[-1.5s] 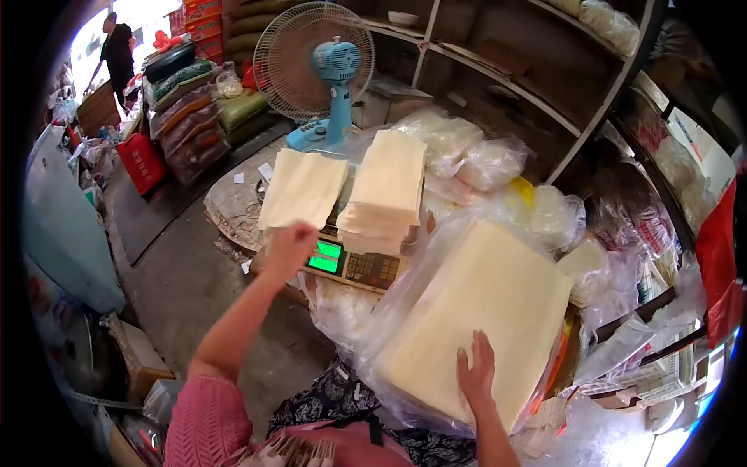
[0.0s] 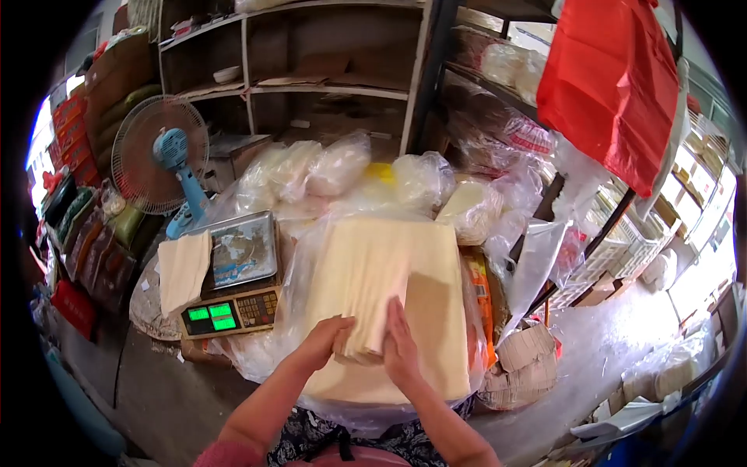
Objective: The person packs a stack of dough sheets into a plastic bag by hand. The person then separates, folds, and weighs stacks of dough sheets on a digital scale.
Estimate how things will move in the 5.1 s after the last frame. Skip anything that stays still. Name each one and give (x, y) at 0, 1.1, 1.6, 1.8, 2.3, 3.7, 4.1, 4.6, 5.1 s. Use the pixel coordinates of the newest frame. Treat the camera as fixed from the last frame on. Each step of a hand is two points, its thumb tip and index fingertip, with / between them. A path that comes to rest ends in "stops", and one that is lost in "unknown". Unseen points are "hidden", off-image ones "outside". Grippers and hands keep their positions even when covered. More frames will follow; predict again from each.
crumpled translucent plastic bag: (504, 237) (504, 237) (516, 224) (511, 227) (495, 199) (501, 241) (508, 245) (493, 259) (442, 336)
left hand: (349, 316)/(359, 319) (392, 298)/(383, 256) (407, 309)/(400, 276) stops
right hand: (388, 337)/(393, 300) (450, 286)/(459, 276) (502, 218)/(511, 216) (501, 228)/(504, 232) (473, 247)/(477, 222) (503, 233)/(500, 227) (512, 253)/(515, 250) (496, 246)/(504, 244) (497, 271)/(502, 269)

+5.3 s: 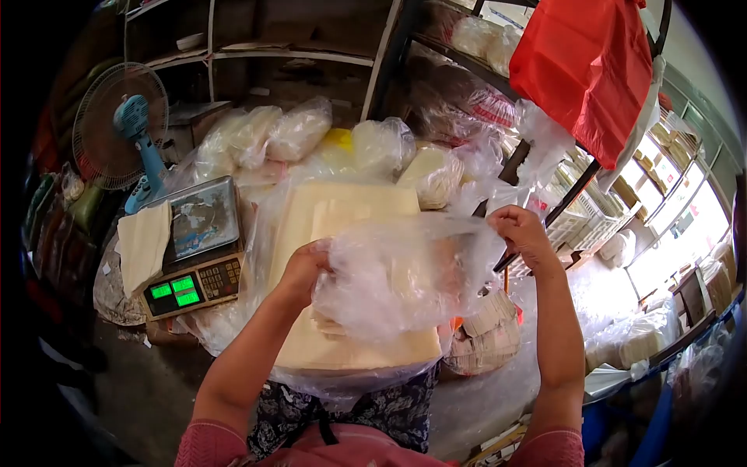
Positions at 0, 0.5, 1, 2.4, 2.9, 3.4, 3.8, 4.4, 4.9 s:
crumpled translucent plastic bag: (403, 278) (423, 342) (487, 213) (464, 211) stops
clear plastic bag: hidden hidden hidden (499, 230) (514, 239) (395, 351) (375, 368) (355, 372) (386, 378)
left hand: (332, 264)/(345, 248) (391, 336)/(391, 317) (400, 366)/(414, 351) (398, 376)/(409, 366) (408, 371)/(414, 358) (370, 357)/(377, 343) (345, 367)/(350, 361) (364, 379)/(351, 382) (331, 370)/(327, 368)
right hand: (491, 221)/(491, 221) (455, 364)/(426, 331) (481, 236)/(494, 218) (508, 244)/(509, 247) (492, 292)/(489, 281) (438, 350)/(450, 322) (406, 352)/(403, 334) (369, 389)/(369, 373) (432, 370)/(434, 358)

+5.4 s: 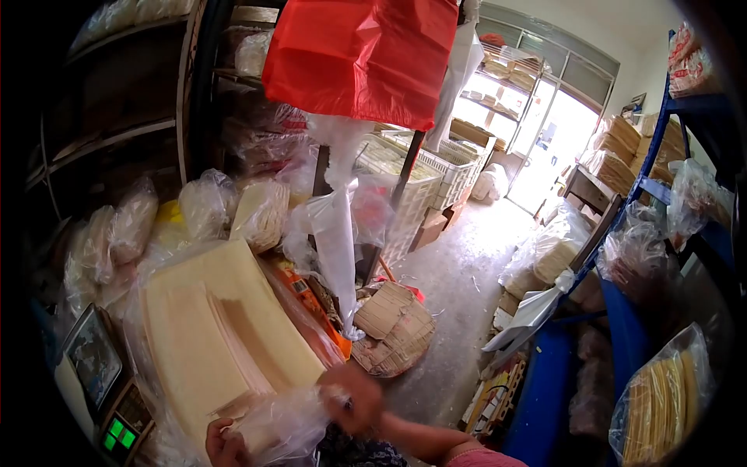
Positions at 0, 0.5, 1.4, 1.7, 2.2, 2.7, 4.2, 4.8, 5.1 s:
stack of folded dough sheets: (212, 354) (212, 354) (215, 349) (244, 395) (268, 409) (270, 403) (205, 332) (205, 345) (205, 345)
clear plastic bag: (280, 423) (278, 442) (258, 390) (303, 439) (338, 452) (294, 394) (209, 341) (220, 357) (220, 352)
left hand: (238, 436)/(229, 421) (265, 463)/(261, 452) (223, 402)/(231, 405) (256, 456)/(261, 446) (258, 465)/(255, 461) (223, 401)/(216, 382) (205, 387)/(215, 381) (280, 452)/(270, 433) (259, 430)/(254, 431)
right hand: (322, 396)/(317, 380) outside/(311, 462) (275, 385)/(276, 380) (313, 422)/(303, 421) (314, 435)/(301, 433) (298, 389)/(276, 379) (280, 408)/(271, 402) (274, 458)/(255, 448) (257, 414)/(256, 405)

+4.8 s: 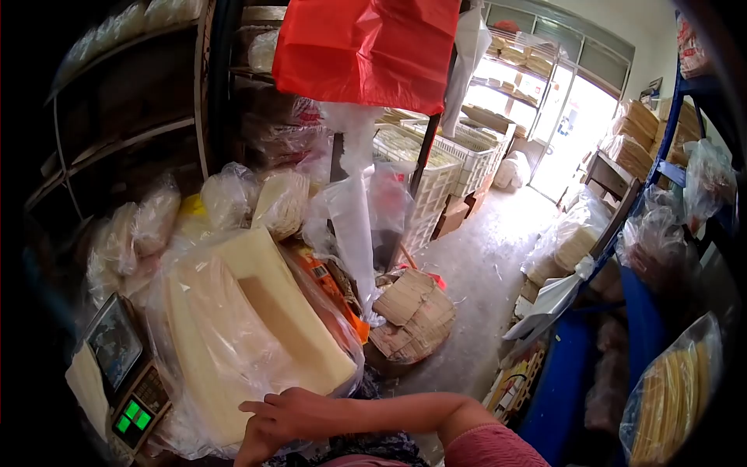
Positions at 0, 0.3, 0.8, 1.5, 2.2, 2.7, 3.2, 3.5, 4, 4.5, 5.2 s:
clear plastic bag: (237, 336) (238, 333) (240, 342) (238, 345) (236, 342) (236, 339) (220, 316) stops
clear plastic bag: hidden hidden hidden hidden hidden hidden (338, 228) (351, 225) (251, 374) (248, 400) (261, 396)
left hand: (289, 429)/(280, 410) (270, 407)/(264, 407) (274, 417)/(277, 423) (260, 422)/(252, 422) (261, 404)/(256, 405) (254, 404)/(249, 403) (277, 391)/(264, 371) (273, 399)/(263, 381) (245, 392)/(246, 387) (231, 409)/(225, 401) (207, 409)/(215, 413)
right hand: (279, 432)/(262, 421) (269, 391)/(269, 382) (281, 426)/(289, 414) (271, 418)/(260, 404) (261, 401)/(255, 394) (279, 397)/(268, 390) (352, 247)/(352, 236) (366, 227)/(371, 228) (265, 418)/(261, 409) (267, 396)/(270, 394) (291, 370)/(287, 356)

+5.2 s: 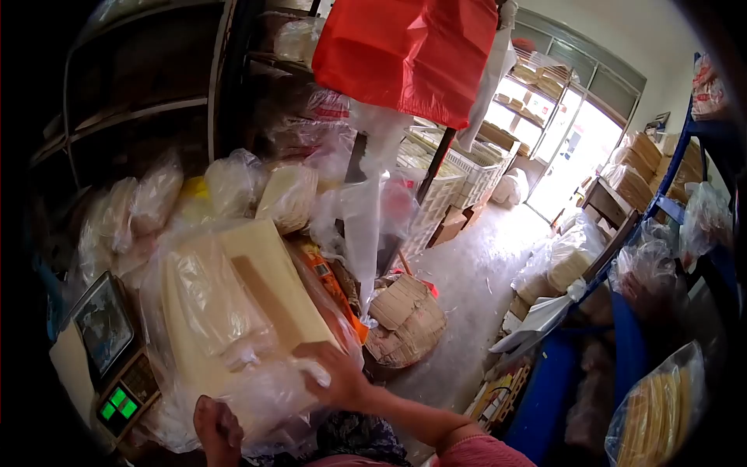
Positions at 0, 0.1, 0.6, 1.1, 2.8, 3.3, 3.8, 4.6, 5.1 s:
stack of folded dough sheets: (217, 299) (217, 299) (217, 299) (217, 299) hidden (209, 336) (182, 355) stops
clear plastic bag: (268, 397) (274, 400) (268, 412) (232, 323) hidden (226, 298) (200, 340) (217, 337) (229, 353)
left hand: (208, 407)/(217, 412) (215, 400)/(223, 409) (264, 437)/(257, 418) (194, 347)/(193, 345) unknown
right hand: (303, 372)/(300, 358) (283, 418)/(276, 401) (309, 445)/(313, 434) (272, 322)/(271, 318) unknown

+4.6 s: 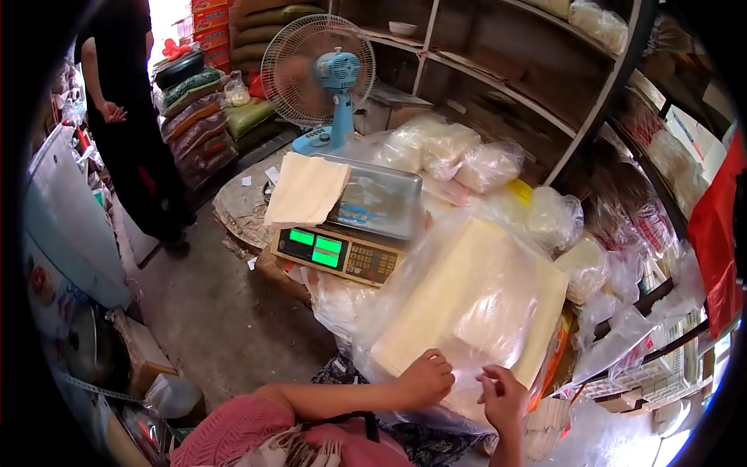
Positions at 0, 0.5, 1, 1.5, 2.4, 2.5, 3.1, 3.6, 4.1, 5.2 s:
stack of folded dough sheets: (495, 309) (495, 309) (495, 309) (495, 309) (495, 309) (495, 331) (518, 192) stops
clear plastic bag: (490, 321) (489, 339) (491, 329) (491, 335) (491, 335) (484, 338) (518, 192) stops
large flat dough sheet: (449, 304) (449, 304) (449, 304) (449, 304) (449, 304) (449, 304) (449, 304) (479, 315) (479, 310) (487, 325)
left hand: (445, 388)/(447, 384) (445, 402)/(453, 398) (449, 395)/(458, 382) (462, 394)/(458, 386) (448, 357)/(441, 330) (455, 357)/(449, 330) (505, 264)/(501, 220) (385, 354)/(391, 326) (394, 364)/(416, 345) (403, 343)/(415, 344)
right hand: (482, 381)/(483, 374) (453, 419)/(455, 428) (466, 402)/(468, 396) (461, 400)/(474, 397) (511, 391)/(510, 380) (497, 384)/(495, 376) (546, 265)/(542, 257) (419, 373)/(423, 362) (468, 366)/(472, 356) (489, 410)/(487, 390)

